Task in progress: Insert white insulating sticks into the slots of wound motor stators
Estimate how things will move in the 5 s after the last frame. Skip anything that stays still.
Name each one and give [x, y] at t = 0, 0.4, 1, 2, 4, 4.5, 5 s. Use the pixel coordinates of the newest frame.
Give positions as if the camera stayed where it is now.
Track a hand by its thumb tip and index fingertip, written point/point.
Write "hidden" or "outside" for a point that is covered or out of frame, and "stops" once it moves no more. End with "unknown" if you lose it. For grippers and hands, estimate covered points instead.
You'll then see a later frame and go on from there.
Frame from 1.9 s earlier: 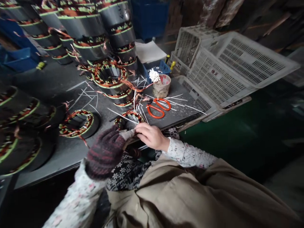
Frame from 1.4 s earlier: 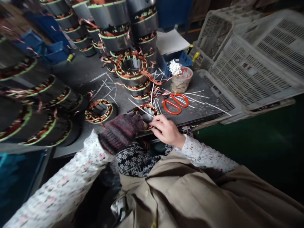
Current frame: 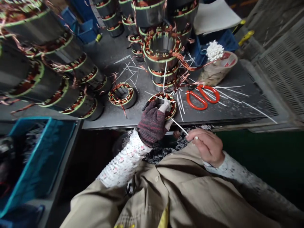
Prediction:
copper-wound motor stator: [162, 107] [163, 108] [162, 106] hidden [162, 109] [151, 102] [115, 87]
red-handled scissors: [199, 94] [199, 94] [199, 94] [199, 94] [195, 123] [195, 105] [195, 101]
white insulating stick: [181, 128] [173, 117] [172, 117] hidden hidden hidden hidden
left hand: [171, 119]/[171, 103] [167, 116]/[165, 98] [170, 117]/[175, 111] unknown
right hand: [196, 139]/[189, 144] [175, 118]/[174, 123] [173, 116]/[177, 121] [179, 95]/[179, 106] [195, 121]/[188, 115] [192, 109]/[193, 97] [195, 105]/[193, 103]

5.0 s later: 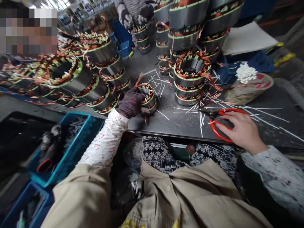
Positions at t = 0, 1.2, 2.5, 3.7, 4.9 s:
copper-wound motor stator: [144, 96] [143, 89] stops
copper-wound motor stator: [191, 70] hidden [178, 118] stops
red-handled scissors: [219, 118] [226, 118] stops
white insulating stick: hidden hidden [196, 109] [191, 125] [201, 127]
right hand: [218, 123]/[215, 120] [238, 100]/[238, 101] [206, 120]/[199, 121] [191, 126]/[194, 133] [211, 119]/[217, 133]

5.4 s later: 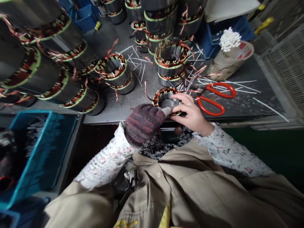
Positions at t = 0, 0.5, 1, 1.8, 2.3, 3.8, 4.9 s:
white insulating stick: [189, 87] [193, 93] [180, 72] [183, 71] [183, 73] [185, 73] [191, 72]
white insulating stick: hidden hidden [242, 53] [187, 118] [186, 115] [176, 112] [194, 71]
left hand: [162, 115]/[166, 109] [166, 118]/[172, 115] [176, 115]/[173, 110] [176, 114]/[174, 95] [176, 114]/[171, 93] [173, 113]/[179, 107] [163, 112]/[168, 111]
right hand: [172, 116]/[171, 115] [228, 66]/[232, 67] [237, 57]/[240, 54] [200, 131]/[197, 136] [201, 122]/[198, 128] [175, 113]/[181, 120] [181, 114]/[175, 113]

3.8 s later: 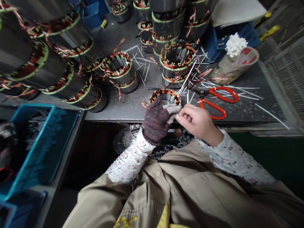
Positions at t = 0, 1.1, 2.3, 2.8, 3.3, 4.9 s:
copper-wound motor stator: [165, 103] [172, 104] [168, 103] stops
white insulating stick: [188, 76] [194, 75] [173, 68] [173, 68] [174, 69] [175, 69]
white insulating stick: [178, 114] [197, 75] hidden hidden hidden hidden
white insulating stick: hidden hidden [227, 78] [201, 117] [193, 130] [177, 112]
left hand: [174, 114]/[181, 109] [165, 113]/[169, 112] [178, 116]/[177, 109] [178, 116]/[178, 101] [182, 113]/[175, 111] [175, 114]/[175, 96]
right hand: [177, 114]/[182, 121] [183, 116]/[176, 115] [230, 99]/[224, 96] [203, 129]/[199, 128] [215, 106]/[187, 121] [176, 108]/[181, 113]

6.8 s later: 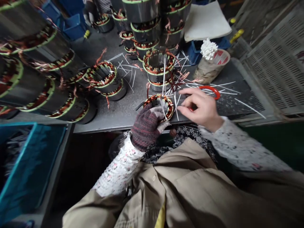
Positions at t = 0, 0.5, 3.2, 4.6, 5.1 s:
copper-wound motor stator: [159, 110] [157, 113] [143, 77] [91, 64] [91, 64]
copper-wound motor stator: [159, 67] [159, 67] [159, 67] [152, 108] [151, 107]
red-handled scissors: [200, 95] [195, 106] [193, 98] stops
left hand: [169, 122]/[164, 117] [167, 128]/[160, 120] [151, 89]/[150, 83] [163, 119]/[156, 99] [164, 117]/[156, 99]
right hand: [179, 105]/[185, 108] [193, 108]/[188, 97] [195, 101]/[194, 98] [187, 136]/[182, 141] [188, 130]/[184, 136]

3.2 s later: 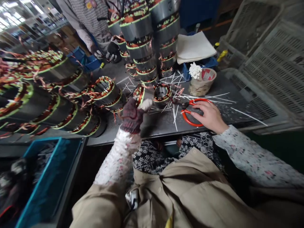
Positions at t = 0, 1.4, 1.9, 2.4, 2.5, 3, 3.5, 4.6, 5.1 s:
copper-wound motor stator: [143, 97] [105, 92] stops
copper-wound motor stator: [162, 95] [152, 121] [151, 121] [151, 122] [151, 121] [150, 121] [150, 120] [157, 121] [159, 122]
white insulating stick: hidden [171, 137] [171, 133] [164, 125] [164, 125] [163, 124] [163, 125] [144, 107] [154, 104]
left hand: [149, 106]/[149, 101] [162, 131]/[154, 114] [163, 129]/[154, 114] [158, 126]/[151, 111] [158, 125]/[156, 116] [160, 126]/[161, 122] [160, 128]/[157, 120] [155, 132]/[155, 131] [158, 137]/[159, 132]
right hand: [192, 113]/[191, 109] [183, 146]/[179, 151] [184, 141]/[181, 146] [162, 125]/[165, 128] [162, 123]/[164, 126] [163, 124]/[166, 128] [164, 127]/[171, 134] [160, 133]/[162, 133] [195, 78]/[200, 80]

